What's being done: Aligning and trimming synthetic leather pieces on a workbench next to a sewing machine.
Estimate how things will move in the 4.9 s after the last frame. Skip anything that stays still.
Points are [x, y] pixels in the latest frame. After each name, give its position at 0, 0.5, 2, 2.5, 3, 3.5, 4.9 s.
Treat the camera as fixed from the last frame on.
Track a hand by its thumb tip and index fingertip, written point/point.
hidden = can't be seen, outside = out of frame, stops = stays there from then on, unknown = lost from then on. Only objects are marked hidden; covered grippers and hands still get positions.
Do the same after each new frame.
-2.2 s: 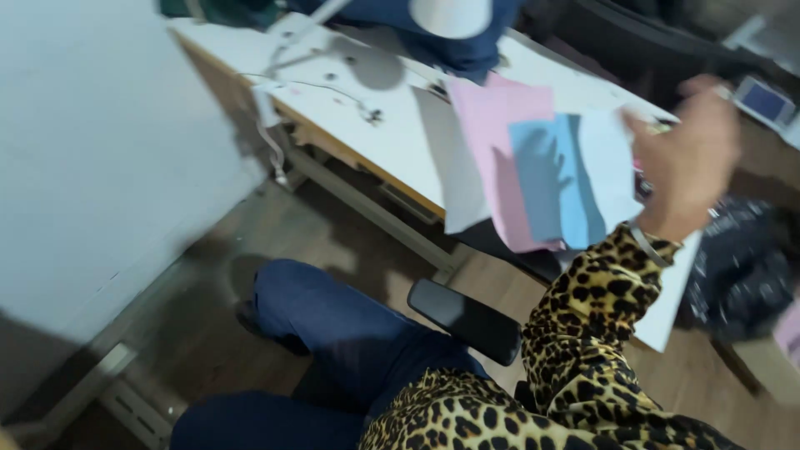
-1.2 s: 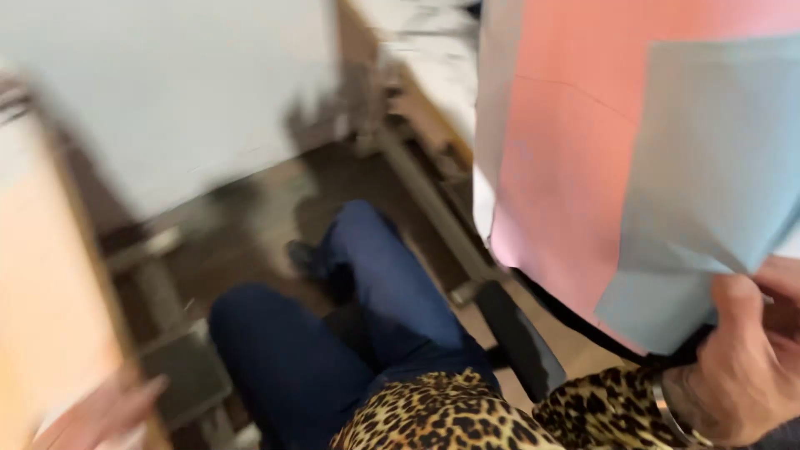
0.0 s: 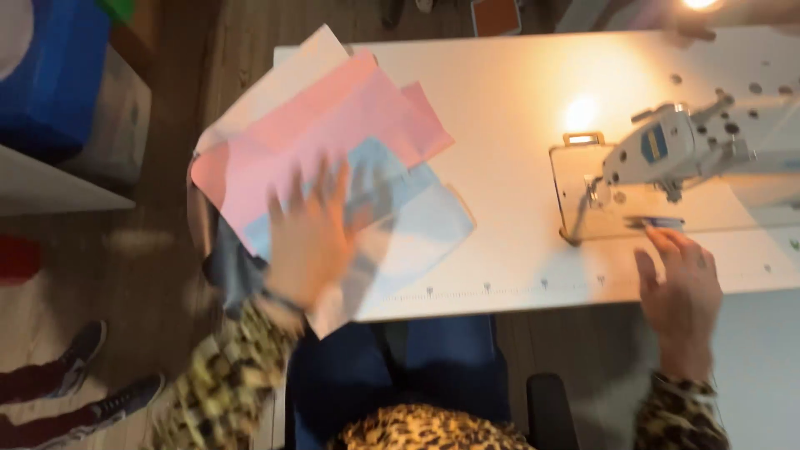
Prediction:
pink, blue, white and black synthetic leather piece: [331, 181] [356, 215] [384, 194] [392, 197] [391, 202] [389, 203] [352, 216]
blue thread snips: [656, 222] [620, 249] [463, 217] [488, 197] [497, 239] [476, 245] [443, 250]
left hand: [364, 213]/[340, 159] [330, 234]/[321, 240] [410, 264]/[404, 246] [440, 251]/[431, 245] [444, 245]/[434, 240] [429, 244]/[426, 239] [421, 242]/[420, 235]
right hand: [638, 251]/[651, 237] [619, 259]/[623, 245] [453, 221]/[458, 200] [482, 205]/[482, 185] [483, 234]/[495, 230] [462, 242]/[472, 233] [434, 252]/[448, 250]

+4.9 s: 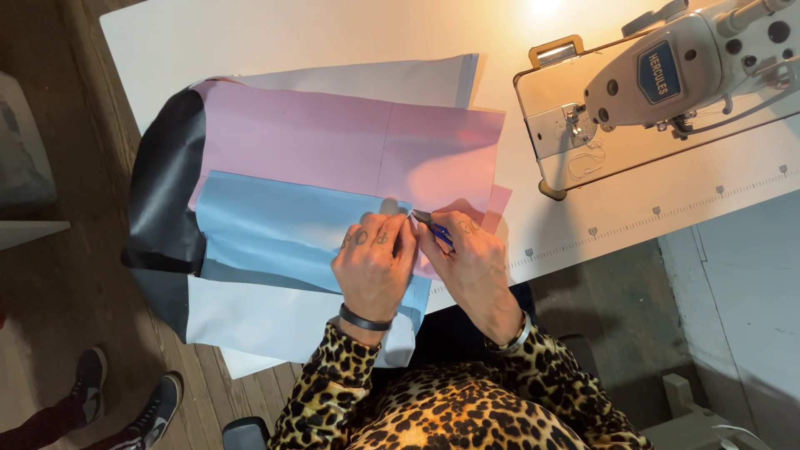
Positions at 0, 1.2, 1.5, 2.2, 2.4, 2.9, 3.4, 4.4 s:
blue thread snips: [432, 226] [437, 225] [435, 225] [437, 226] [435, 226] [440, 230] [442, 228] [441, 252]
right hand: [421, 229]/[438, 222] [423, 229]/[438, 218] [422, 228]/[438, 218] [423, 229]/[437, 218] [421, 228]/[434, 218] [424, 231]/[437, 221] [427, 230]/[438, 222] [428, 251]/[440, 244]

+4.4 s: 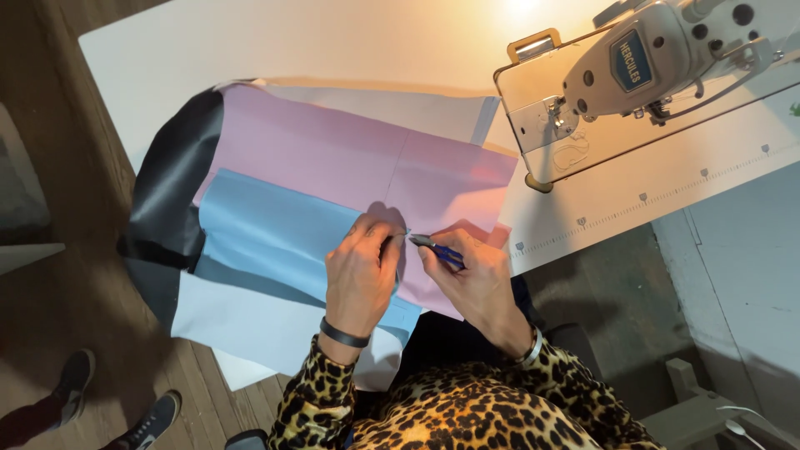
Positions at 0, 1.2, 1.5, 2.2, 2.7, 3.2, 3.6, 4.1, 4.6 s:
blue thread snips: [436, 249] [441, 219] [445, 231] [438, 245] [445, 243] [443, 249] [446, 251] [445, 252] [435, 252]
left hand: [398, 236]/[395, 233] [406, 239]/[399, 242] [405, 237]/[401, 241] [407, 234]/[399, 240] [407, 234]/[400, 240] [414, 238]/[405, 239] [412, 237]/[409, 242] [414, 235]/[409, 239] [415, 234]/[406, 246]
right hand: [423, 249]/[435, 241] [435, 224]/[436, 212] [434, 231]/[438, 221] [425, 247]/[437, 237] [430, 247]/[441, 237] [427, 252]/[440, 242] [431, 258]/[445, 247] [429, 255]/[443, 246] [428, 256]/[441, 252]

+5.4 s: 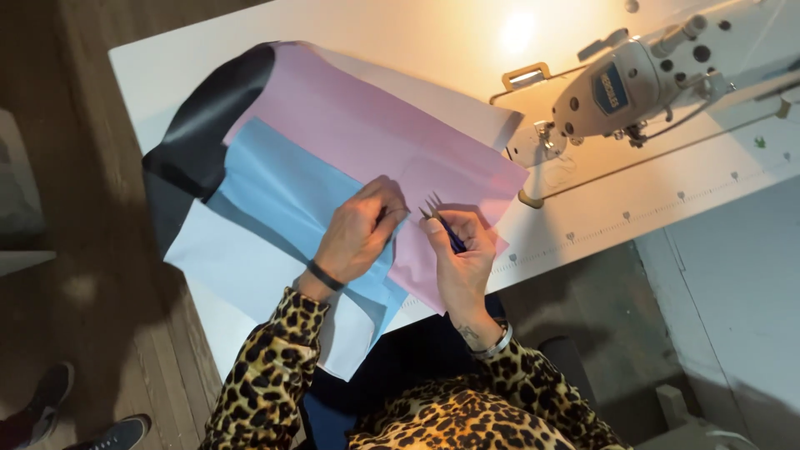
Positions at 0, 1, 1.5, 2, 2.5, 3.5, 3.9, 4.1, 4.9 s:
pink, blue, white and black synthetic leather piece: [325, 188] [317, 202] [315, 198] [318, 195] [325, 193] [318, 201] [322, 205] [324, 205] [321, 199]
blue thread snips: [446, 230] [430, 235] [439, 230] [434, 226] [441, 223] [433, 227] [440, 232] [438, 230] [436, 218]
left hand: [402, 208]/[395, 212] [403, 212]/[399, 211] [401, 211]/[396, 213] [403, 213]/[394, 217] [397, 210]/[390, 215] [400, 215]/[391, 224] [398, 217]/[391, 228] [399, 219]/[392, 230] [385, 219]/[379, 215]

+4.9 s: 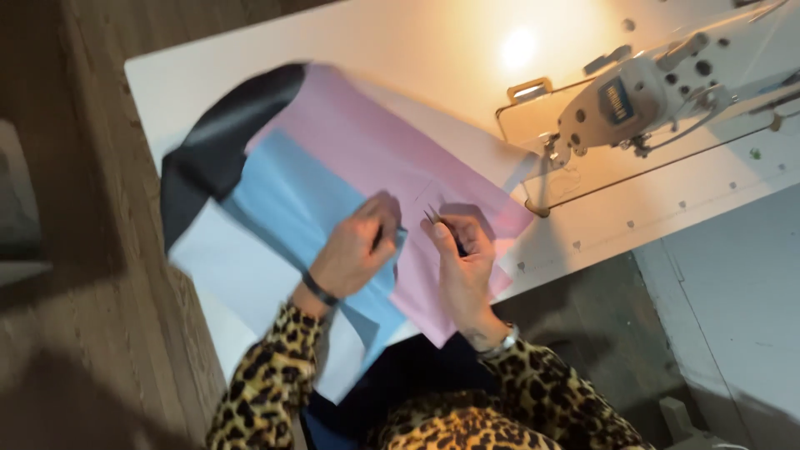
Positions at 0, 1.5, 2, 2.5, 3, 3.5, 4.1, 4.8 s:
pink, blue, white and black synthetic leather piece: [335, 210] [339, 202] [342, 202] [347, 205] stops
blue thread snips: [446, 230] [434, 256] [436, 254] [450, 254] [446, 247] [453, 258] [443, 262] [442, 265]
left hand: [398, 231]/[391, 226] [395, 246]/[389, 244] [397, 247]/[392, 245] [393, 247]/[391, 245] [409, 246]/[398, 238] [412, 246]/[404, 244] [409, 248]/[403, 247] [405, 245]/[401, 248]
right hand: [436, 226]/[434, 222] [419, 253]/[426, 246] [420, 253]/[428, 247] [436, 254]/[444, 249] [427, 246]/[438, 238] [435, 253]/[450, 249] [429, 258]/[440, 250] [426, 259]/[437, 252]

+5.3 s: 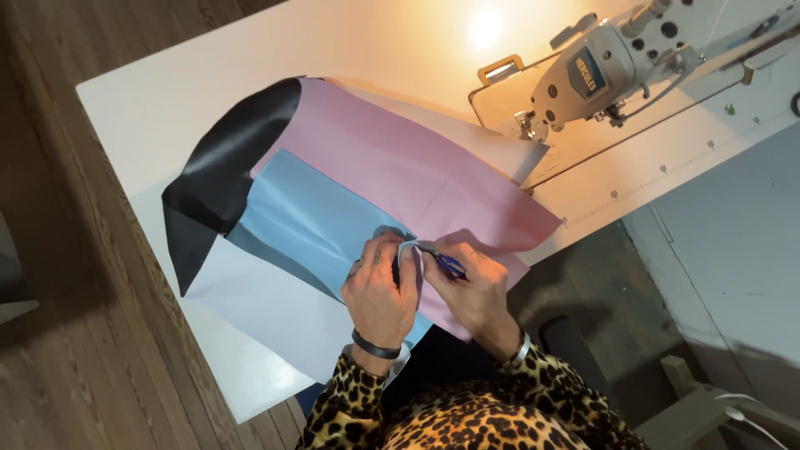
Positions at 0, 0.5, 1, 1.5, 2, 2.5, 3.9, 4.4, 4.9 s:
blue thread snips: [444, 261] [447, 262] [447, 247] [433, 256] [433, 262] [425, 260] [406, 248] [400, 249] [411, 250]
left hand: [406, 248]/[402, 249] [398, 246]/[396, 243] [409, 247]/[398, 239] [396, 247]/[390, 245] [389, 246]/[384, 245] [393, 248]/[386, 251] [374, 239]/[370, 241] stops
right hand: [426, 256]/[438, 247] [429, 258]/[440, 251] [432, 242]/[445, 236] [417, 253]/[432, 245] [417, 256]/[429, 248] [412, 254]/[423, 241] [392, 247]/[404, 236] [395, 248]/[404, 238] [399, 251]/[401, 238]

